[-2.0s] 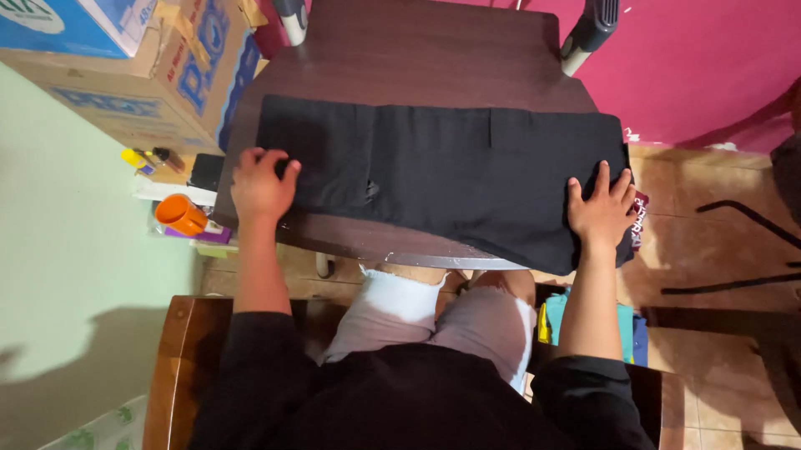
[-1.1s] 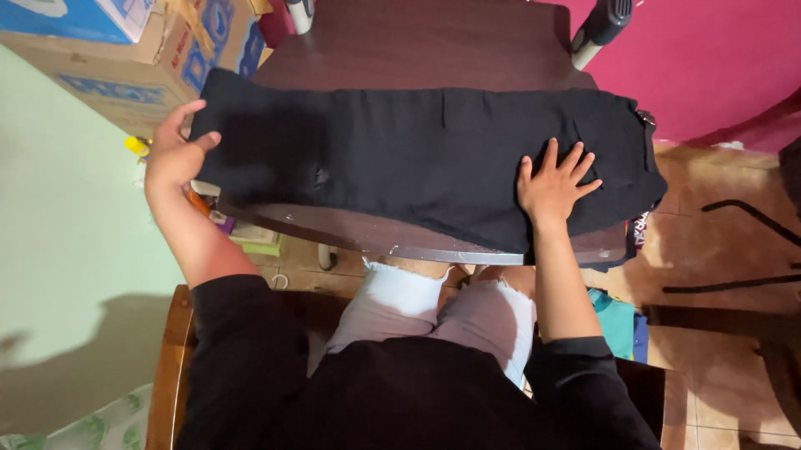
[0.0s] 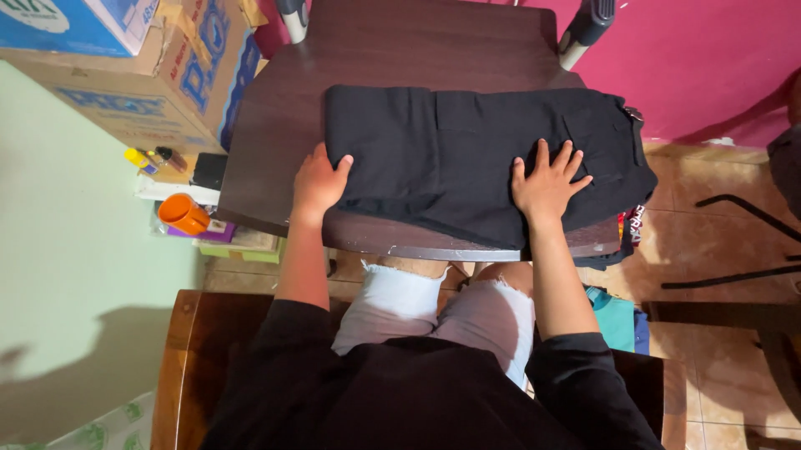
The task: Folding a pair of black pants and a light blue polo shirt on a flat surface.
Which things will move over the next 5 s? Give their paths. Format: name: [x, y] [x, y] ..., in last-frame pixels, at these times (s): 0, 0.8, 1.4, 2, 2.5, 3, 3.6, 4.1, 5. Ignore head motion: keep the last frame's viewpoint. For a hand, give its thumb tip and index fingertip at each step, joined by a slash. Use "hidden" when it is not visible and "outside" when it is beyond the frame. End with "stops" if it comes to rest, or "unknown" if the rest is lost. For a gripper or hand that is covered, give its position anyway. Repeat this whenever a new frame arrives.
black pants: [482, 160] [493, 162] [487, 157] [458, 161] [406, 166] [446, 171] [427, 159] [445, 163] [459, 166]
left hand: [349, 158]/[326, 151] [386, 126]/[368, 97] [341, 145]/[338, 126] [327, 141]/[314, 111] [282, 90]/[298, 82] [381, 114]/[388, 81] [373, 209]/[371, 180] [383, 198]/[381, 177] [384, 213]/[333, 181]
right hand: [517, 162]/[541, 144] [390, 140]/[406, 107] [411, 114]/[416, 92] [587, 168]/[609, 148] [504, 184]/[523, 163] [507, 186]/[526, 167] [430, 152]/[444, 125] [450, 180]/[478, 148] [366, 151]/[389, 105]

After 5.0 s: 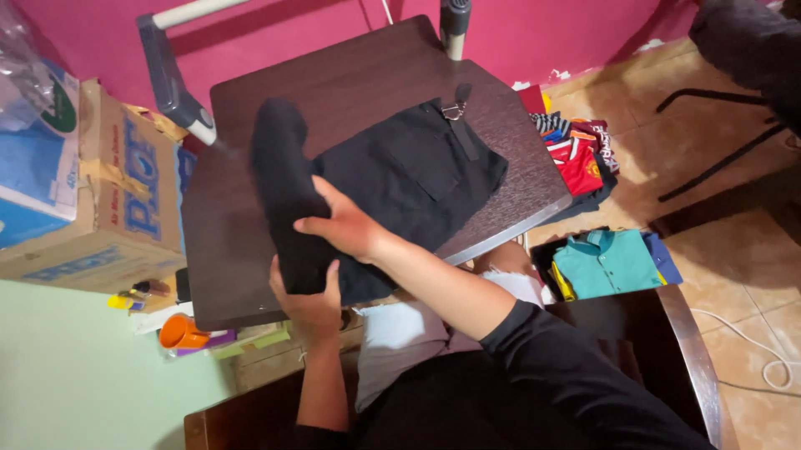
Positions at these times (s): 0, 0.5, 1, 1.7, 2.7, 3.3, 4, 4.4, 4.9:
black pants: [382, 194] [335, 225] [341, 225] [345, 221] [362, 213] [356, 217] stops
left hand: [339, 264]/[275, 259] [210, 298]/[211, 303] [245, 275]/[231, 291] [267, 262]/[258, 250] [346, 216]/[320, 194] [291, 168]/[258, 144] [246, 230]/[217, 224] [226, 268]/[206, 274] [225, 209]/[205, 192]
right hand: [283, 224]/[290, 173] [363, 208]/[360, 177] [424, 187]/[442, 154] [425, 188]/[442, 157] [421, 188]/[441, 155] [422, 189]/[442, 156] [422, 187]/[442, 155] [424, 188]/[444, 156] [339, 238]/[333, 193]

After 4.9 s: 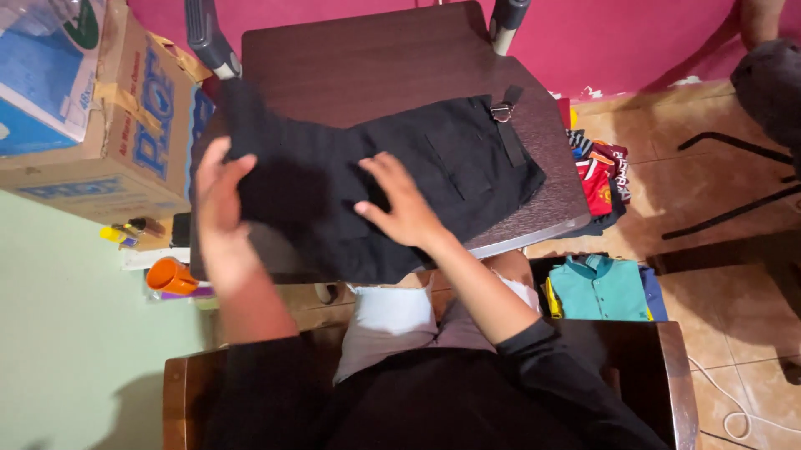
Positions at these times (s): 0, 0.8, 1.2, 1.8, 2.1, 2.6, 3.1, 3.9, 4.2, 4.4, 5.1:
black pants: [376, 190] [444, 169] [445, 167] [443, 169] [443, 166] [445, 172] [445, 210] [435, 155] [391, 151] stops
left hand: [249, 156]/[232, 135] [416, 179]/[410, 151] [416, 208]/[410, 185] [435, 135]/[416, 105] [434, 128]/[417, 99] [434, 136]/[416, 108] [433, 185]/[417, 151] [421, 198]/[417, 165] [326, 114]/[317, 84] [329, 113]/[323, 98] [318, 95]/[323, 79]
right hand: [358, 208]/[361, 162] [487, 183]/[515, 157] [512, 169]/[551, 143] [463, 120]/[475, 92] [463, 117]/[477, 87] [466, 123]/[477, 94] [468, 160]/[482, 131] [474, 129]/[494, 107] [427, 153]/[430, 106] [413, 173]/[428, 125] [396, 106]/[403, 72]

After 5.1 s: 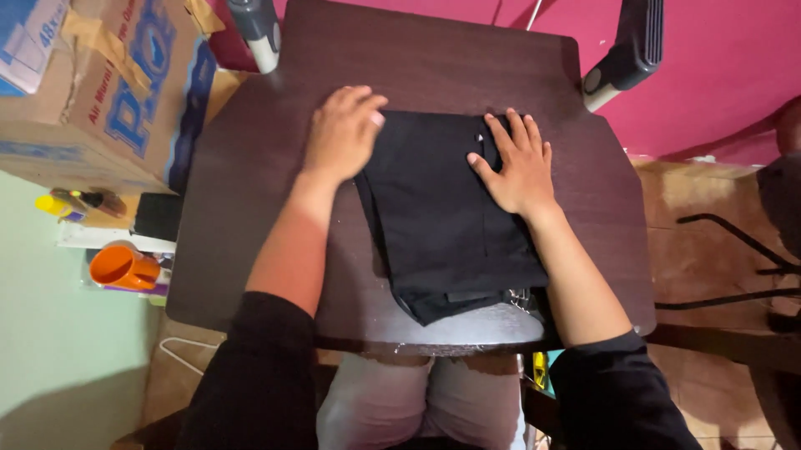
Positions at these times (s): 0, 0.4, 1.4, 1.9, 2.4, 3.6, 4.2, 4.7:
black pants: [448, 212] [443, 212] [452, 100] [461, 26] [462, 45] [442, 255] [454, 218] [466, 173]
left hand: [376, 118]/[386, 99] [343, 130]/[361, 103] [299, 88]/[310, 78] [312, 94]/[328, 86] [313, 94]/[327, 86] [403, 218]/[389, 170] [406, 183]/[394, 138] [396, 163]/[362, 122]
right hand: [471, 158]/[487, 118] [472, 160]/[489, 119] [404, 144]/[433, 92] [408, 50]/[438, 2] [411, 80]/[441, 31] [443, 163]/[438, 137] [467, 121]/[453, 104] [471, 81]/[471, 46]

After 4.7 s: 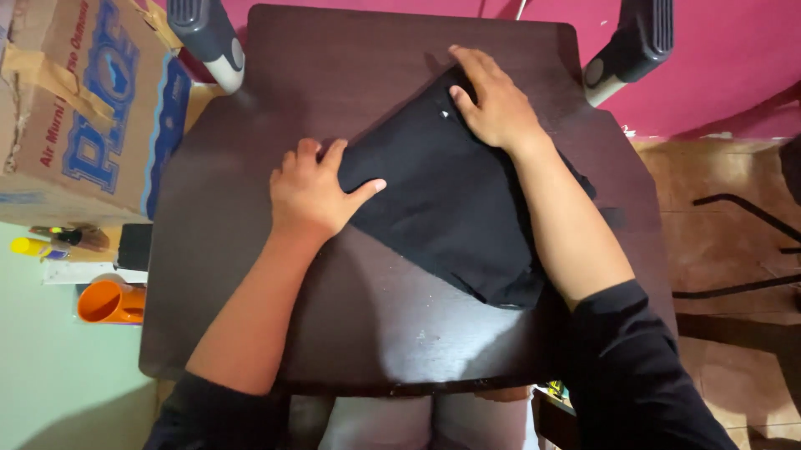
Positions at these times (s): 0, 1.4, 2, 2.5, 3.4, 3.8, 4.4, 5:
black pants: [457, 190] [436, 169] [436, 53] [436, 34] [429, 26] [428, 27] [428, 32] [426, 37]
left hand: [380, 185]/[339, 144] [428, 173]/[404, 125] [430, 43]/outside [432, 9]/outside outside outside outside outside
right hand: [456, 89]/[453, 49] [458, 164]/[487, 121] [460, 36]/outside [464, 4]/outside outside outside outside outside

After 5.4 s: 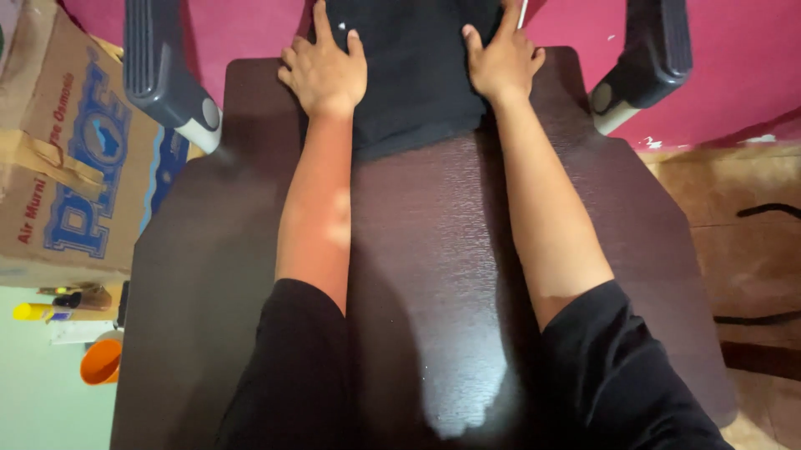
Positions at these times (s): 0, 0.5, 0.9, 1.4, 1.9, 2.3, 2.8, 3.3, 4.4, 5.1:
black pants: [413, 69] [415, 109] [425, 184] [436, 238] [447, 294] [448, 321] [455, 297] [464, 272] [564, 279] [570, 281]
left hand: [350, 31]/[318, 2] [364, 85]/[327, 47] [372, 164]/[337, 127] [382, 216]/[347, 177] [391, 268]/[354, 226] [391, 302]/[353, 254] [395, 280]/[357, 234] [406, 270]/[367, 223] [405, 320]/[428, 286] [405, 316]/[412, 283]
right hand: [467, 26]/[507, 1] [480, 77]/[522, 39] [494, 157]/[541, 119] [509, 215]/[560, 178] [524, 272]/[582, 238] [524, 298]/[580, 258] [529, 275]/[584, 235] [524, 253]/[596, 211] [667, 279]/[729, 261] [673, 293]/[741, 279]

